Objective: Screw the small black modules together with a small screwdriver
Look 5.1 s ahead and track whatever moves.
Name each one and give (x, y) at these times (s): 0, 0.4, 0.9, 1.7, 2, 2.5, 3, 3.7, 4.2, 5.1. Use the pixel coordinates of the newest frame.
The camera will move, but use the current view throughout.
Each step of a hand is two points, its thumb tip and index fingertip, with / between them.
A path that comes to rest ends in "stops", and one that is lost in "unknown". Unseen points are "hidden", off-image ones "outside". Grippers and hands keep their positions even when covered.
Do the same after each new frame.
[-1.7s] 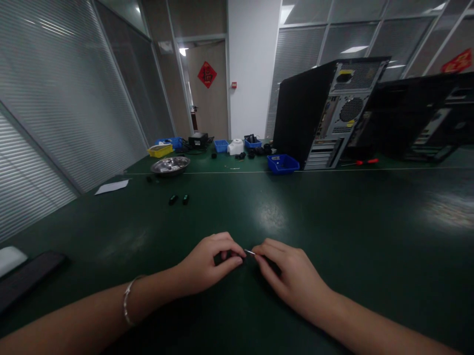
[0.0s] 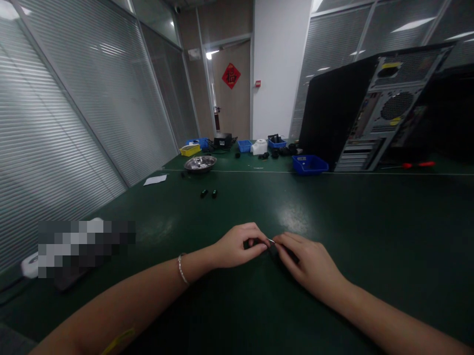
small dark-handled screwdriver: (275, 244) (277, 247) (285, 243) (285, 246) (286, 248) (285, 245) (287, 254) (288, 250) (289, 251) (291, 240)
small black module: (270, 248) (254, 243) (258, 246) (265, 251) (266, 251) (265, 246) (266, 247) (265, 243) (265, 243) (268, 254)
left hand: (266, 248)/(272, 248) (266, 248)/(268, 249) (266, 241)/(272, 244) (262, 251)/(271, 249) (263, 252)/(271, 249) (263, 251)/(269, 246) (268, 258)/(272, 244) (264, 244)/(269, 241) (265, 245)/(270, 242) (267, 272)/(277, 240)
right hand: (278, 247)/(271, 250) (280, 250)/(272, 255) (285, 248)/(276, 244) (286, 250)/(274, 245) (289, 253)/(274, 246) (287, 252)/(271, 240) (286, 258)/(270, 249) (290, 255)/(274, 247) (289, 255)/(274, 249) (291, 244)/(279, 233)

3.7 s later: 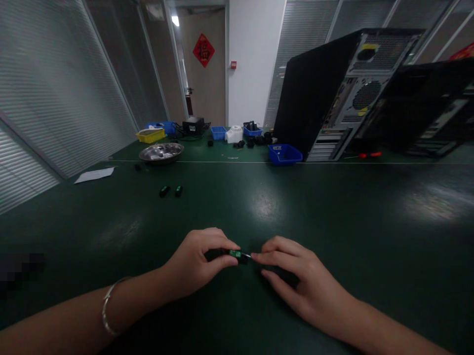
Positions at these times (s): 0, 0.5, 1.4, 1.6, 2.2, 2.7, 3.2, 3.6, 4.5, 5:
small dark-handled screwdriver: (267, 266) (267, 268) (271, 254) (273, 252) (273, 255) (269, 260) (267, 261) (266, 268) (264, 280) (266, 284)
small black module: (238, 256) (238, 258) (242, 271) (242, 271) (242, 271) (242, 271) (242, 271) (247, 271) (247, 282) (249, 286)
tiny green circuit board: (235, 253) (235, 255) (224, 265) (224, 265) (232, 261) (240, 259) (241, 260) (242, 261) hidden hidden
left hand: (236, 260)/(243, 254) (238, 262)/(244, 256) (240, 301)/(252, 253) (227, 300)/(244, 254) (230, 261)/(235, 262) (233, 260)/(244, 257) (237, 265)/(251, 264) (236, 260)/(249, 261) (237, 266)/(257, 270) (236, 267)/(253, 273)
right hand: (268, 273)/(249, 264) (267, 274)/(249, 267) (270, 259)/(256, 247) (270, 258)/(256, 245) (268, 259)/(255, 248) (265, 266)/(249, 255) (265, 270)/(248, 257) (264, 280)/(243, 262) (254, 291)/(244, 275) (255, 300)/(242, 278)

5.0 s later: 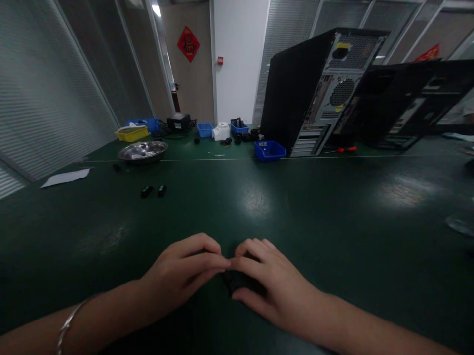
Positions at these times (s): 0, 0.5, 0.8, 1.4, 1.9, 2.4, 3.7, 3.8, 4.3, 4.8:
left hand: (216, 264)/(232, 268) (223, 276)/(235, 283) (227, 284)/(238, 284) (228, 288)/(238, 282) (231, 290)/(238, 284) (230, 289)/(236, 285) (224, 282)/(233, 285) (224, 283)/(232, 286) (227, 282)/(231, 292) (232, 291)/(235, 295)

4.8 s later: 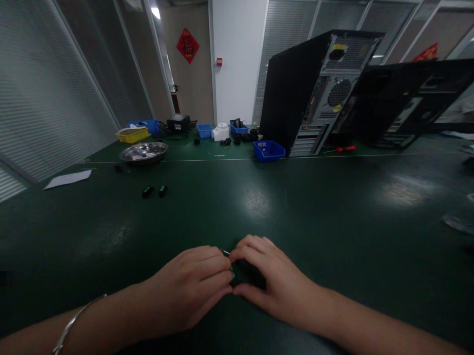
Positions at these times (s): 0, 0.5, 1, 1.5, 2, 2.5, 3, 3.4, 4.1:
small dark-handled screwdriver: (247, 268) (246, 268) (249, 262) (249, 250) (247, 251) (249, 251) (248, 248) (246, 254) (247, 256)
small black module: (233, 276) (232, 275) (219, 267) (167, 185) (134, 185) (136, 188) stops
small black module: (148, 191) (148, 191) (148, 191) (148, 191) (148, 191) (195, 203) (216, 257) (217, 254) (217, 253)
left hand: (232, 286)/(235, 289) (227, 292)/(233, 295) (219, 276)/(219, 280) (166, 193)/(171, 186) (145, 187)/(143, 182) (188, 210)/(194, 201) (213, 263)/(227, 256) (216, 261)/(222, 256) (217, 260)/(222, 256)
right hand: (238, 290)/(229, 267) (238, 290)/(228, 267) (244, 275)/(228, 257) (248, 257)/(234, 246) (247, 259)/(233, 248) (247, 258)/(235, 249) (246, 252)/(236, 247) (245, 258)/(233, 256) (246, 263)/(235, 260)

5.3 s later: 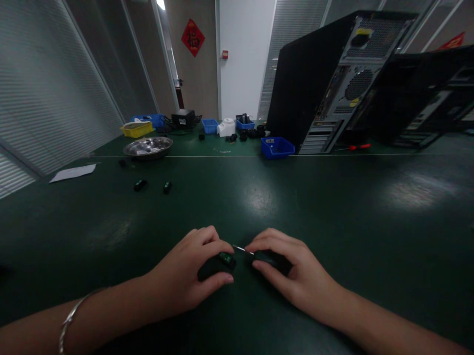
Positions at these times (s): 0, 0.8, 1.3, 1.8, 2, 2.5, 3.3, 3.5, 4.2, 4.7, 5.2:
small black module: (227, 259) (226, 252) (227, 243) (224, 244) (225, 247) (227, 255) (229, 257) (225, 253) (223, 251) (153, 182) (153, 183)
small black module: (167, 187) (167, 187) (167, 187) (167, 187) (167, 187) (167, 187) (167, 187) (167, 187) (167, 187) (167, 187) (183, 203)
left hand: (225, 275)/(235, 258) (214, 261)/(224, 254) (215, 255)/(233, 256) (214, 254)/(226, 244) (216, 255)/(230, 242) (221, 259)/(234, 253) (224, 261)/(236, 254) (219, 257)/(233, 249) (214, 245)/(220, 250) (155, 184)/(149, 186) (168, 191)/(171, 185)

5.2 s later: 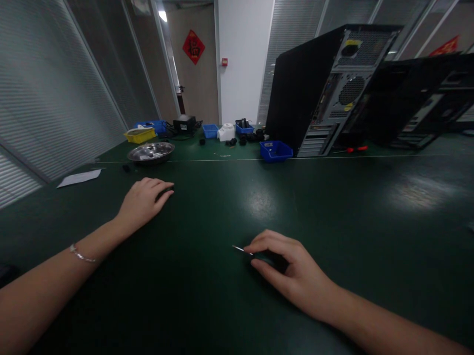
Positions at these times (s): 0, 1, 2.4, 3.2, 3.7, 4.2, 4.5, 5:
small black module: (184, 205) (231, 251) (230, 254) (232, 256) (225, 250) (224, 258) (225, 254) (228, 258)
left hand: (170, 194)/(173, 189) (215, 256)/(227, 261) (219, 258)/(227, 253) (221, 259)/(228, 255) (217, 256)/(228, 249) (214, 258)/(226, 253) (218, 258)/(221, 253) (221, 264)/(223, 258)
right hand: (255, 261)/(242, 255) (256, 261)/(243, 256) (258, 266)/(246, 266) (257, 265)/(244, 261) (257, 260)/(244, 255) (256, 260)/(244, 256) (257, 266)/(243, 262) (256, 270)/(243, 266)

